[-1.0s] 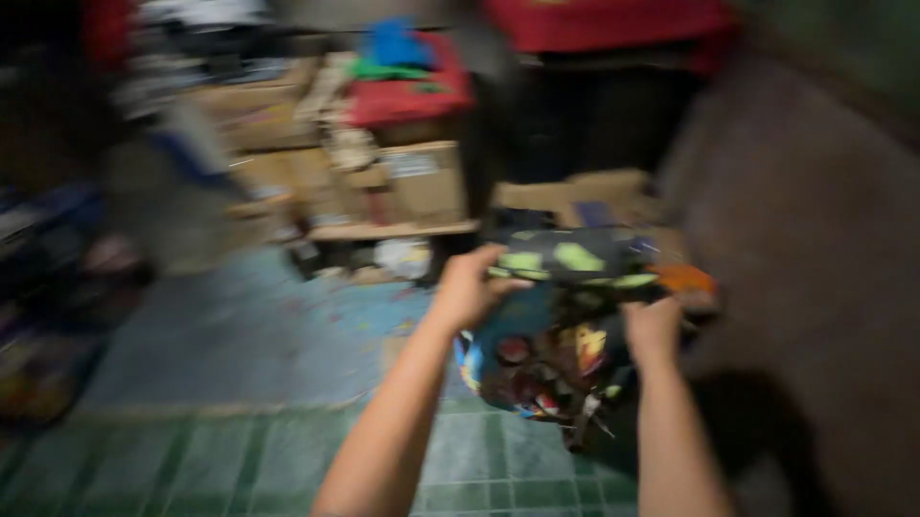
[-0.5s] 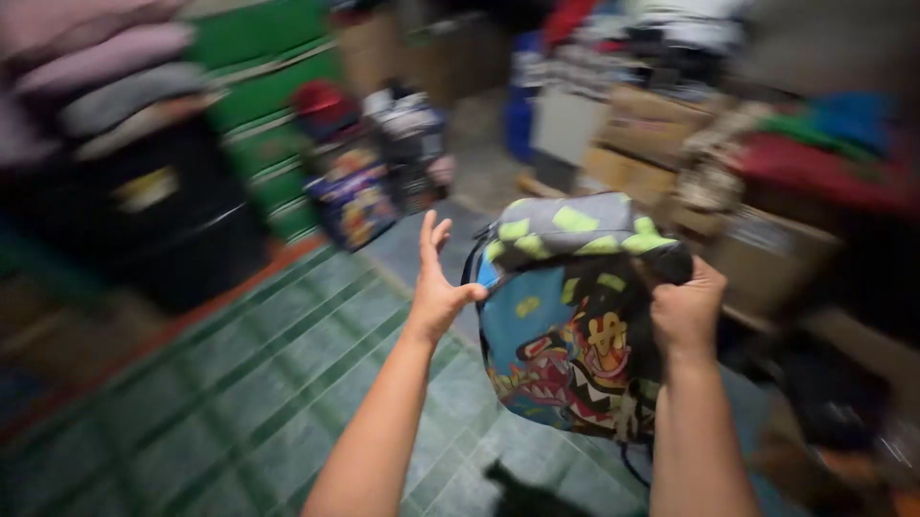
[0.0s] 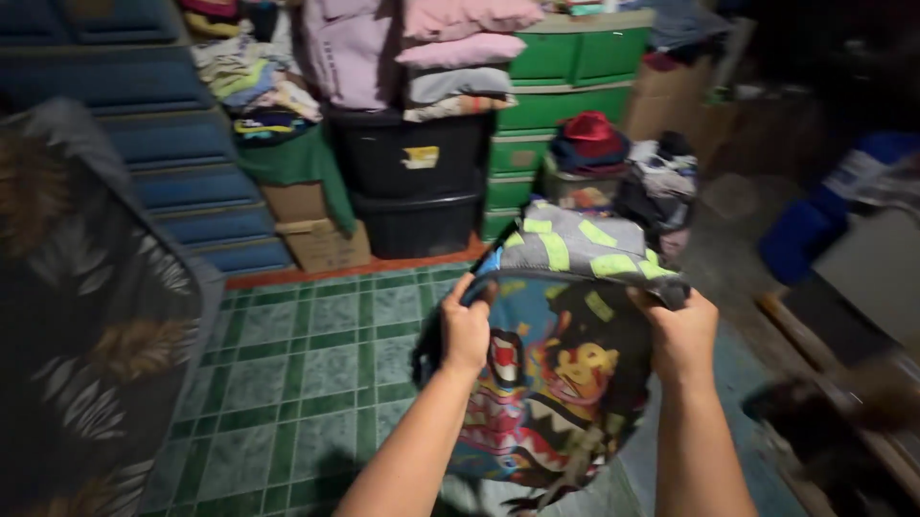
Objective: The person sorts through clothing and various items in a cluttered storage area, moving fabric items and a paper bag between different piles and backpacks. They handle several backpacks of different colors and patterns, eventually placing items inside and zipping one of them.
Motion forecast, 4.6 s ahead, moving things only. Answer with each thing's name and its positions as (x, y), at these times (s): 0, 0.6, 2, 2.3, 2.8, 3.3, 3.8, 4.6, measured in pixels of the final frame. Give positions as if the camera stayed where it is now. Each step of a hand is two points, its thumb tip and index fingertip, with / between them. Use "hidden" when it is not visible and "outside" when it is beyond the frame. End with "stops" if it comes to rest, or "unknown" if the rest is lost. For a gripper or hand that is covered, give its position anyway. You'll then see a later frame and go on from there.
colorful cartoon shark backpack: (553, 359) (398, 221) (351, 43) (343, 23) (358, 36) (364, 27) (382, 66) (362, 43)
lilac backpack: (349, 50) (349, 50) (349, 50) (349, 50) (349, 50) (349, 50) (349, 50) outside
left hand: (489, 300)/(493, 286) (340, 179)/(339, 178) outside/(310, 3) outside (356, 48)/(348, 30) (353, 92)/(362, 84) (369, 122)/(384, 106) outside
right hand: (631, 295)/(642, 280) (429, 194)/(427, 196) (372, 19)/(375, 17) (372, 0)/outside (383, 9)/(389, 5) outside (355, 16)/outside (350, 70)/(350, 57)

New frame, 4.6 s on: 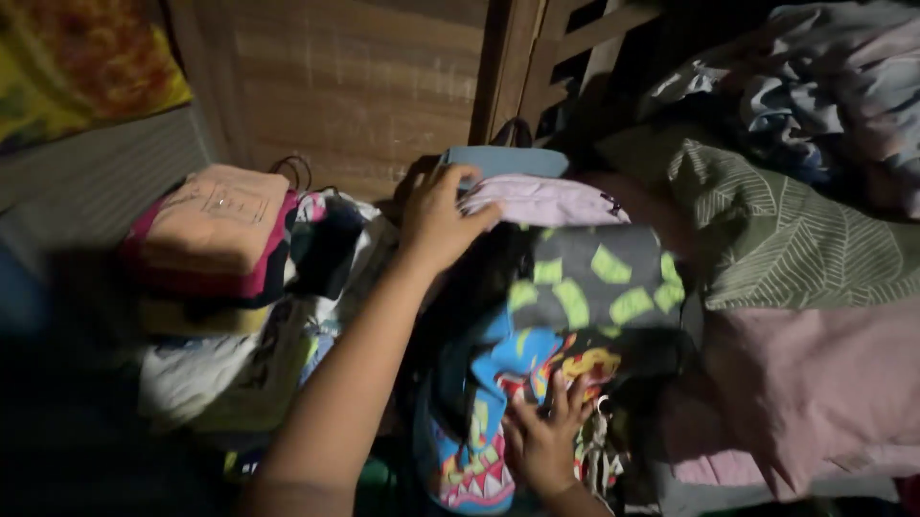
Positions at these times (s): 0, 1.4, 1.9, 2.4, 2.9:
colorful cartoon shark backpack: (539, 359) (537, 309) (520, 286) (538, 266) (534, 247)
lilac backpack: (539, 204) (550, 189) (483, 210) stops
gray-blue backpack: (506, 161) (506, 161) (516, 160) (528, 165) (525, 157)
left hand: (497, 206)/(472, 175) (527, 178)/(511, 178) (496, 134)/(484, 141) (502, 166)/(475, 163) (489, 158)/(472, 159)
right hand: (504, 421)/(511, 399) (506, 288)/(548, 247) (518, 246)/(494, 159) (528, 221)/(530, 170) (522, 205)/(520, 160)

